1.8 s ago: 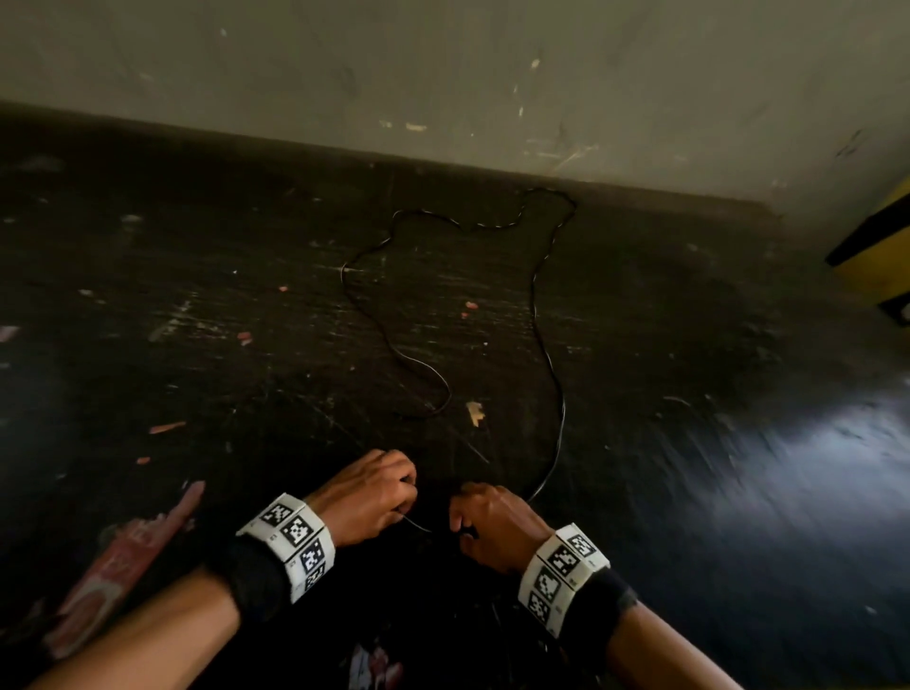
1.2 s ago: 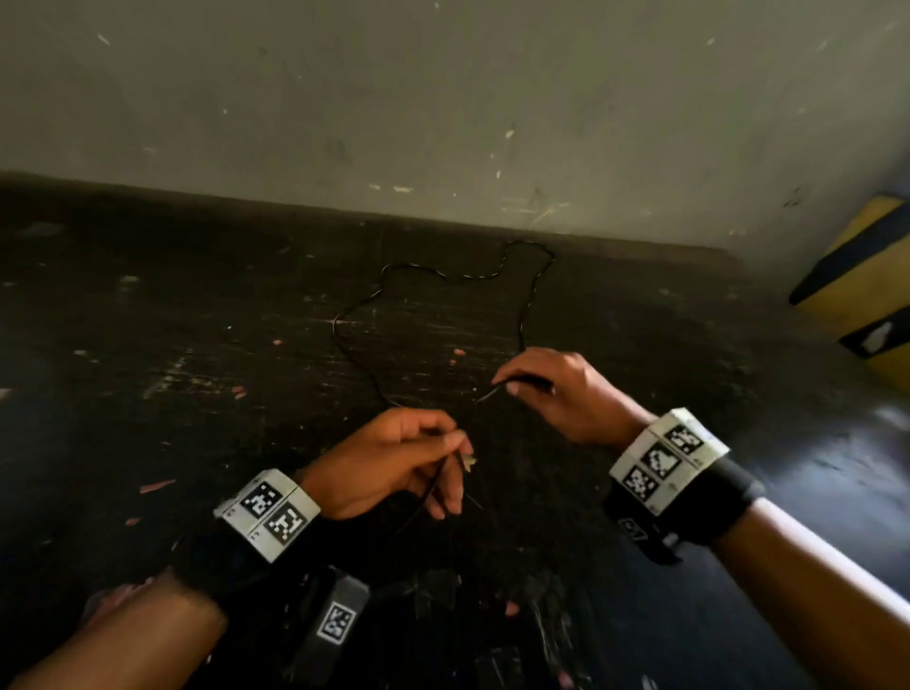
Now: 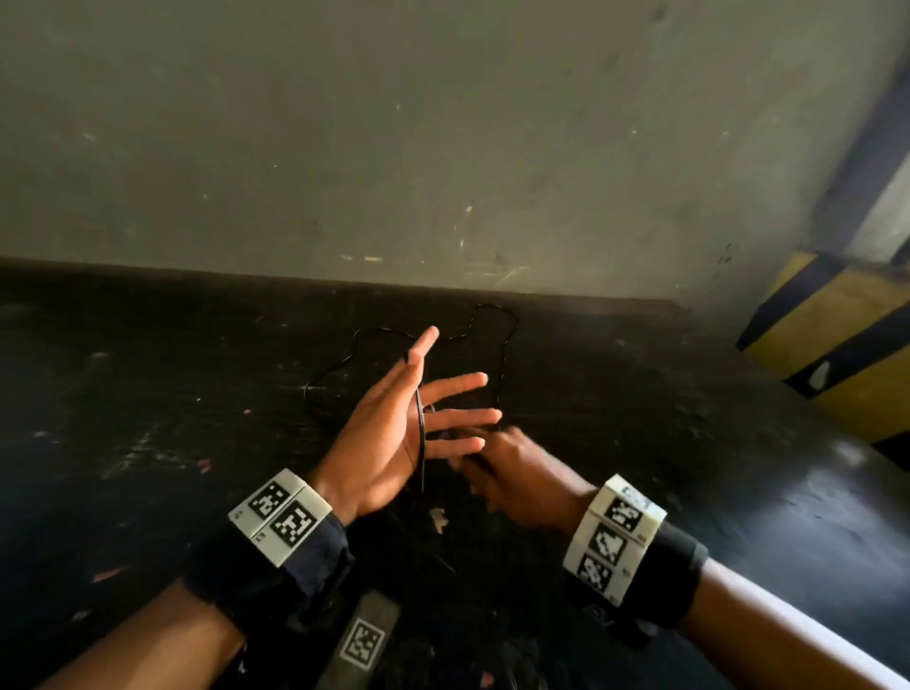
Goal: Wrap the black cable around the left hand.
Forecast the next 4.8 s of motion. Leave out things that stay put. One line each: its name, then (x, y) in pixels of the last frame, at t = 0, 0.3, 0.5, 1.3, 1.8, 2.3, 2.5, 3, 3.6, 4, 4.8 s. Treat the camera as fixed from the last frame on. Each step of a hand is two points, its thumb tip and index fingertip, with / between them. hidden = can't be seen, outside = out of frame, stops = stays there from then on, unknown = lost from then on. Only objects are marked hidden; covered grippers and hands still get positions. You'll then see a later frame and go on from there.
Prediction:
black cable: (421, 413) (426, 395) (452, 375) (431, 378) (398, 384) (431, 454) (413, 434) (394, 345) (412, 430) (387, 341) (390, 403)
left hand: (421, 351)/(442, 323) (433, 341)/(441, 311) (467, 367)/(478, 330) (438, 296)/(481, 270) (405, 300)/(415, 275) (449, 418)/(495, 393) (433, 370)/(480, 341) (398, 270)/(409, 241) (424, 389)/(466, 357) (371, 254)/(389, 227) (396, 334)/(445, 304)
right hand: (457, 454)/(454, 461) (464, 504)/(467, 511) (516, 457)/(528, 465) (497, 382)/(495, 403) (430, 474)/(434, 476) (497, 299)/(533, 295) (485, 332)/(521, 349) (401, 465)/(402, 471) (476, 309)/(503, 319) (392, 442)/(393, 457) (455, 344)/(471, 371)

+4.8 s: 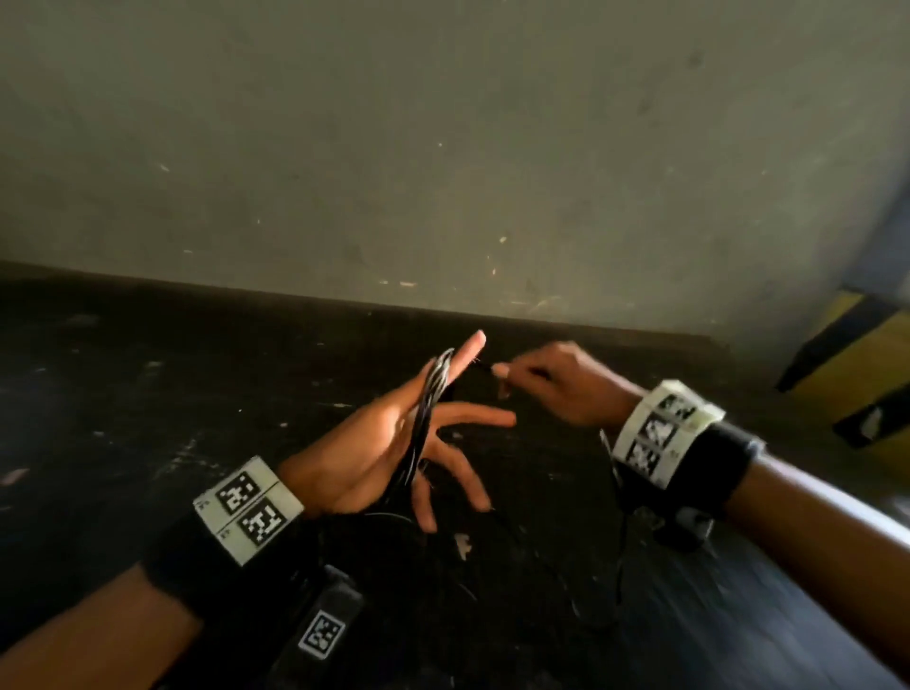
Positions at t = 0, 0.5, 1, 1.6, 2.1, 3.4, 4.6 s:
black cable: (424, 424) (428, 384) (453, 462) (428, 361) (450, 469) (438, 460) (449, 461)
left hand: (441, 359)/(488, 333) (442, 330)/(457, 301) (491, 417)/(519, 384) (435, 292)/(461, 271) (475, 433)/(493, 403) (464, 421)/(491, 402) (477, 412)/(495, 418)
right hand: (493, 370)/(506, 397) (443, 445)/(442, 455) (511, 342)/(544, 343) (420, 484)/(409, 470) (518, 393)/(534, 393) (497, 339)/(523, 352) (487, 415)/(491, 421)

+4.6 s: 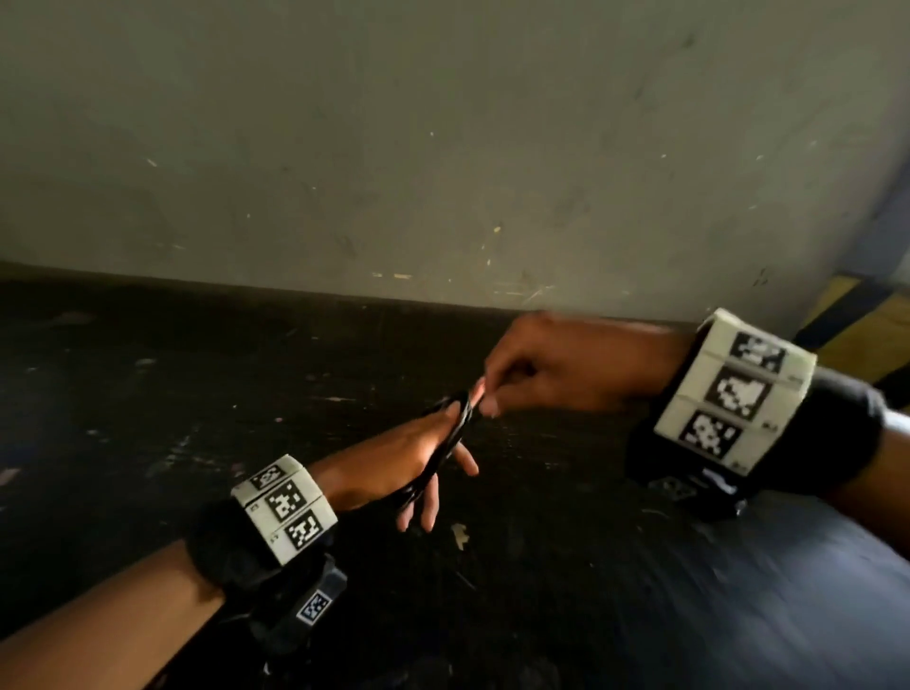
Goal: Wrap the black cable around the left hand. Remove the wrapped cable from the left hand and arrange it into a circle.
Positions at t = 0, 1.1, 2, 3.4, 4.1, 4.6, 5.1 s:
black cable: (441, 452) (425, 408) (418, 573) outside (286, 668) (412, 594) (493, 562)
black tape strip: hidden hidden hidden hidden hidden (414, 520) (476, 475)
left hand: (468, 403)/(488, 408) (426, 350)/(442, 333) (425, 463)/(448, 513) outside (292, 588)/(286, 615) (412, 540)/(402, 574) (471, 480)/(482, 504)
right hand: (478, 405)/(482, 411) (410, 488)/(414, 489) (414, 523)/(408, 462) (308, 641)/(303, 641) (295, 598)/(290, 601) (425, 515)/(424, 522) (509, 500)/(499, 488)

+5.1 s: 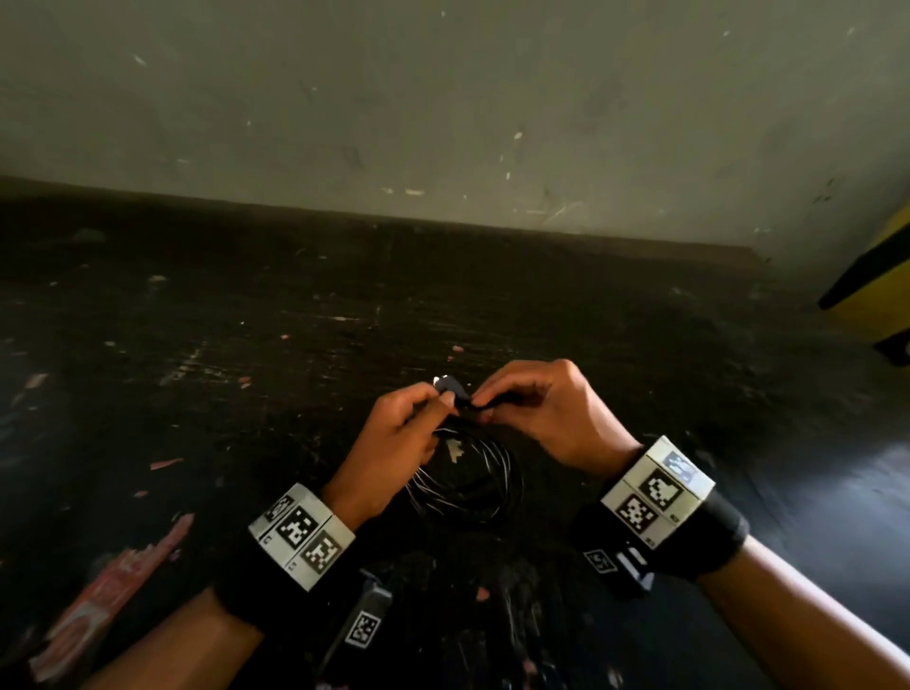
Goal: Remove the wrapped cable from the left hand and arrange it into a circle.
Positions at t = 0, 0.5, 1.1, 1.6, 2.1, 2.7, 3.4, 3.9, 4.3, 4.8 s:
black cable: (464, 472) (478, 429) (459, 409) (481, 430) (473, 446) (470, 402) (450, 428) (334, 478) (166, 601) (269, 592)
black tape strip: (452, 388) (495, 435) (461, 346) (478, 367) (477, 392) (508, 358) (429, 453) (372, 522) (215, 636) hidden
black tape strip: hidden hidden hidden hidden hidden hidden hidden hidden (269, 585) (311, 503)
left hand: (448, 394)/(456, 417) (462, 362)/(460, 356) (455, 345)/(462, 359) (463, 362)/(470, 395) (464, 380)/(464, 419) (445, 387)/(456, 380) (444, 387)/(453, 394) (305, 423)/(317, 450) (117, 545)/(116, 566) (253, 521)/(262, 550)
right hand: (485, 415)/(474, 402) (498, 442)/(489, 426) (478, 394)/(477, 390) (475, 399)/(472, 393) (470, 405)/(471, 384) (499, 362)/(509, 347) (453, 386)/(446, 381) (351, 450)/(355, 468) (276, 578)/(272, 569) (316, 508)/(307, 509)

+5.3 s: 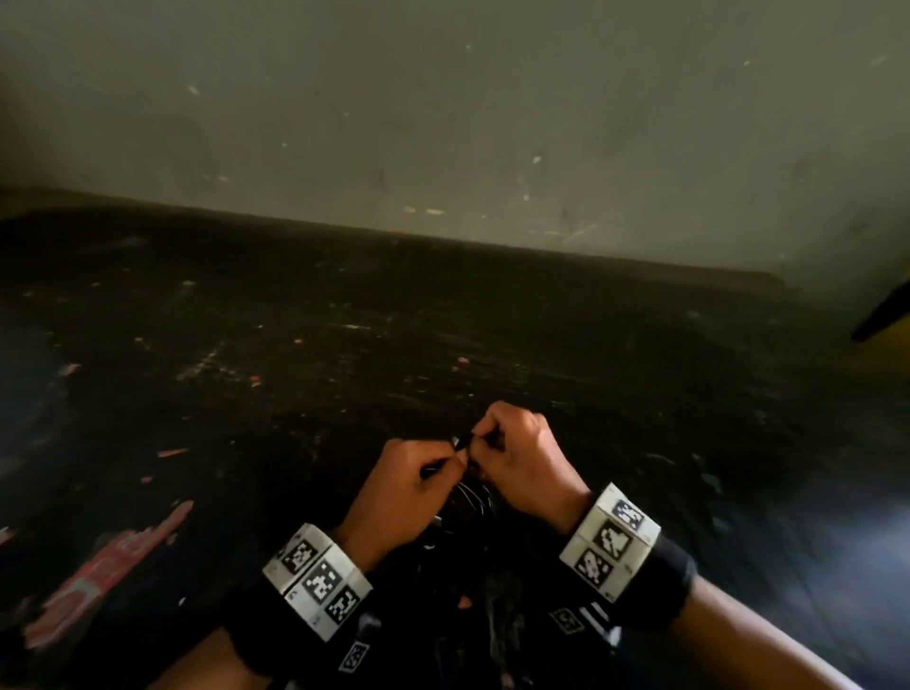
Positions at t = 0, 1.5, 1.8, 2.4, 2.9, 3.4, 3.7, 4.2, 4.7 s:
black cable: (458, 498) (466, 414) (458, 436) (467, 441) (478, 456) (460, 474) (472, 465) (460, 517) (460, 517)
black tape strip: hidden (471, 475) (447, 500) (461, 501) (448, 510) (424, 529) hidden hidden hidden
black tape strip: (464, 441) (478, 362) (460, 376) (484, 379) (484, 400) (480, 419) (514, 440) hidden hidden
left hand: (463, 454)/(447, 492) (444, 359)/(454, 388) (445, 374)/(448, 401) (467, 378)/(480, 405) (470, 397)/(470, 436) (465, 411)/(459, 450) (443, 464)/(447, 466) (408, 517)/(410, 512) (396, 508)/(388, 504)
right hand: (469, 443)/(469, 445) (485, 411)/(477, 400) (473, 423)/(464, 414) (479, 433)/(470, 418) (484, 416)/(490, 411) (478, 430)/(481, 407) (510, 438)/(508, 426) (504, 524)/(504, 520) (506, 522)/(517, 516)

